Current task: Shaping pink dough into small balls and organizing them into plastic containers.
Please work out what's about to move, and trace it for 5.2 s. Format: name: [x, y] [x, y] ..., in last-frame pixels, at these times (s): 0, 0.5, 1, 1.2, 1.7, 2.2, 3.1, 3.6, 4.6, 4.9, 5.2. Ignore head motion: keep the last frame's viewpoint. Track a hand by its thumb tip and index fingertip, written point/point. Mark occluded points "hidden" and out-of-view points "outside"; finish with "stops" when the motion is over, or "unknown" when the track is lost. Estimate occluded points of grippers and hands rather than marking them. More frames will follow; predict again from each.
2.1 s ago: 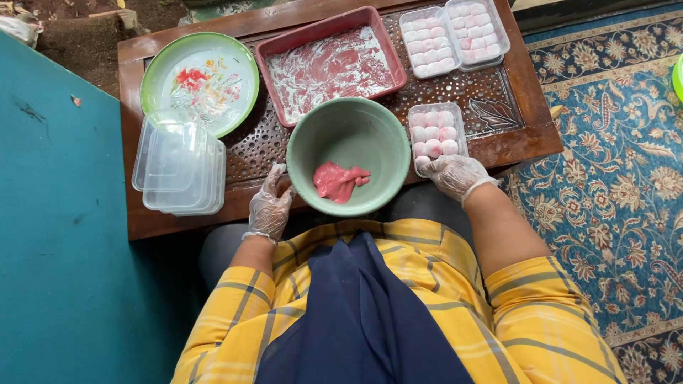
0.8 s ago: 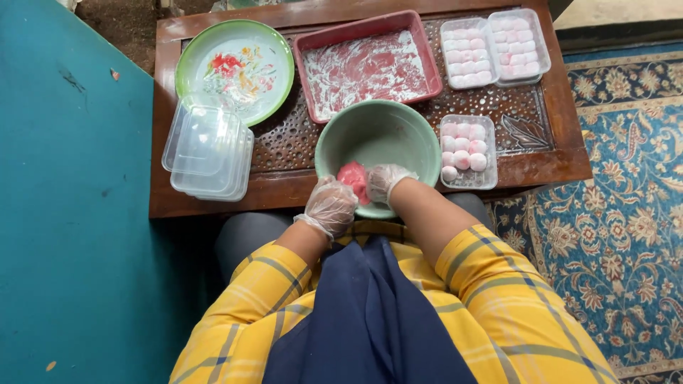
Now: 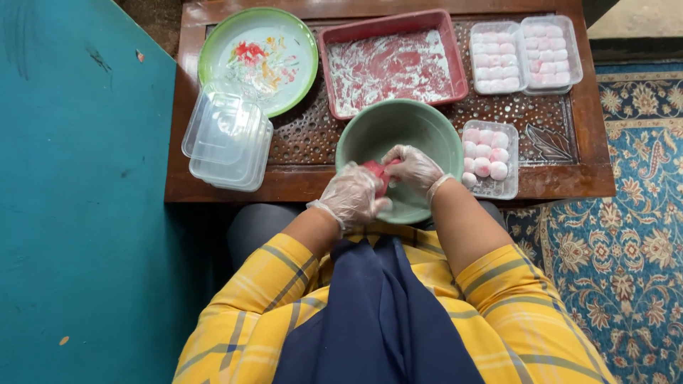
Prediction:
small piece of pink dough: hidden [391, 166] [461, 123] [433, 139] [381, 166] [406, 174] [384, 187] [377, 203] [373, 207] [367, 206] [390, 204]
large lump of pink dough: [375, 174] [381, 172] [388, 170] [369, 181] stops
left hand: [392, 204]/[373, 194] [384, 176]/[384, 169] [389, 175]/[378, 163] [401, 156]/[399, 125] [389, 168]/[384, 175] [374, 183]/[388, 181] [364, 182]/[374, 181] [365, 192]/[386, 186] [375, 213]/[390, 204] [384, 214]/[388, 211] [367, 206]/[369, 214]
right hand: [386, 172]/[385, 165] [382, 170]/[384, 165] [506, 138]/[477, 100] [491, 150]/[449, 114] [406, 167]/[411, 136] [427, 169]/[421, 167] [388, 193]/[386, 185] [366, 207]/[366, 173] [366, 220]/[362, 182] [371, 219]/[379, 206] [404, 211]/[401, 209]

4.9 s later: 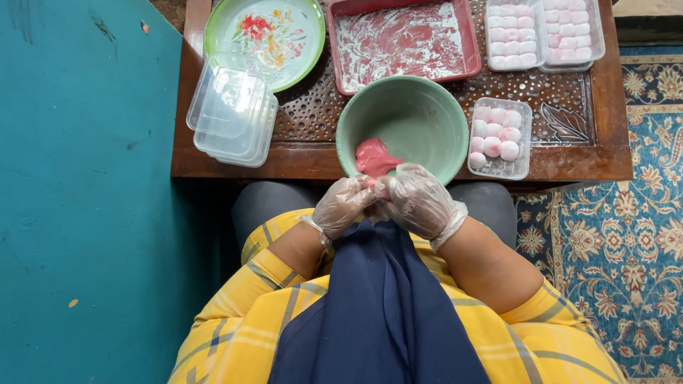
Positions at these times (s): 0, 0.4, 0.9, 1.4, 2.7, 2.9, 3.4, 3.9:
small piece of pink dough: [372, 187] [395, 184] [369, 187] [391, 191] [391, 183] [368, 185] [388, 194] [370, 191]
left hand: [389, 194]/[393, 192] [372, 185]/[374, 194] [379, 193]/[380, 183] [369, 190]/[377, 196] [366, 188]/[388, 174] [396, 187]/[396, 175] [375, 196]/[378, 196] [383, 189]/[395, 183]
right hand: [376, 201]/[385, 187] [410, 191]/[407, 189] [363, 203]/[364, 168] [409, 198]/[404, 194] [391, 191]/[391, 159] [367, 208]/[369, 167] [403, 201]/[399, 200] [366, 207]/[360, 180]

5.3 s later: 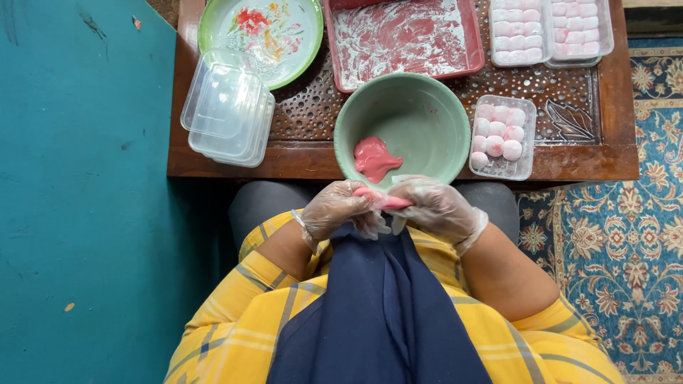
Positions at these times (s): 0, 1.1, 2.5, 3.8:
small piece of pink dough: [384, 199] [404, 196] [365, 187] [385, 200]
left hand: [376, 195]/[372, 202] [369, 197]/[369, 211] [385, 183]/[391, 179] [376, 197]/[381, 204]
right hand: [392, 211]/[387, 204] [423, 207]/[420, 192] [361, 211]/[366, 173] [395, 207]/[390, 200]

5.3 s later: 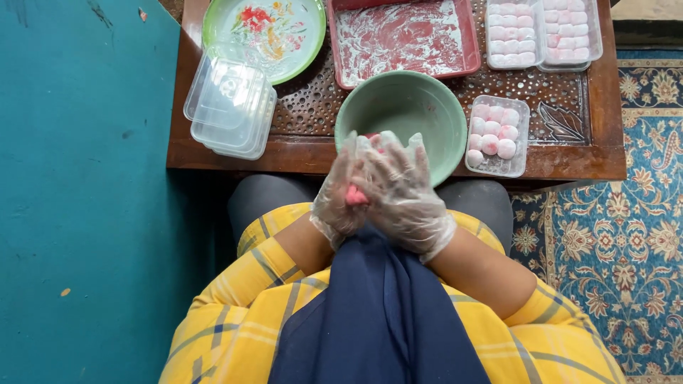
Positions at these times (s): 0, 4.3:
small piece of pink dough: [356, 196] [397, 186]
left hand: [350, 149]/[374, 158] [393, 169]/[408, 149]
right hand: [347, 200]/[351, 172] [398, 155]/[383, 123]

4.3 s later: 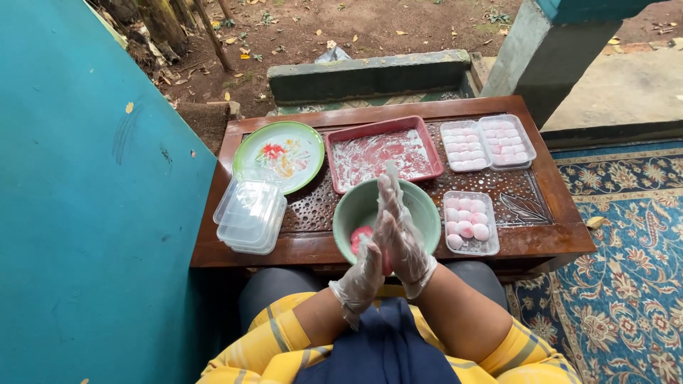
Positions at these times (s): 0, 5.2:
right hand: [381, 233]/[365, 208] [383, 234]/[375, 197]

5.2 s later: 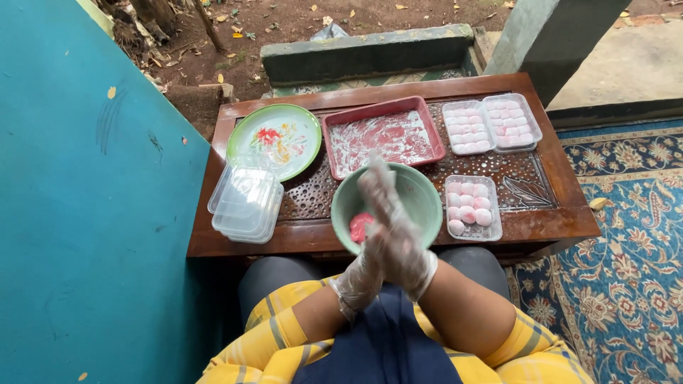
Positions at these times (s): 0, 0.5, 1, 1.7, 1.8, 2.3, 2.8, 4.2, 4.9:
small piece of pink dough: hidden [382, 249] [371, 194] [360, 143] [360, 141] [345, 138] [348, 141] hidden hidden
left hand: [384, 221]/[385, 205] [380, 247]/[385, 228] [374, 230]/[352, 175] [347, 186]/[335, 160] [349, 187]/[338, 164] [349, 185]/[341, 166] [348, 187]/[342, 168] [346, 186]/[345, 172] [347, 187]/[346, 174]
right hand: [384, 220]/[376, 181] [380, 232]/[364, 174] [347, 230]/[339, 224] [351, 129]/[350, 127] [351, 127]/[348, 127] [337, 136]/[328, 133] [354, 123]/[350, 123] [367, 149]/[356, 141] [345, 148]/[343, 131]

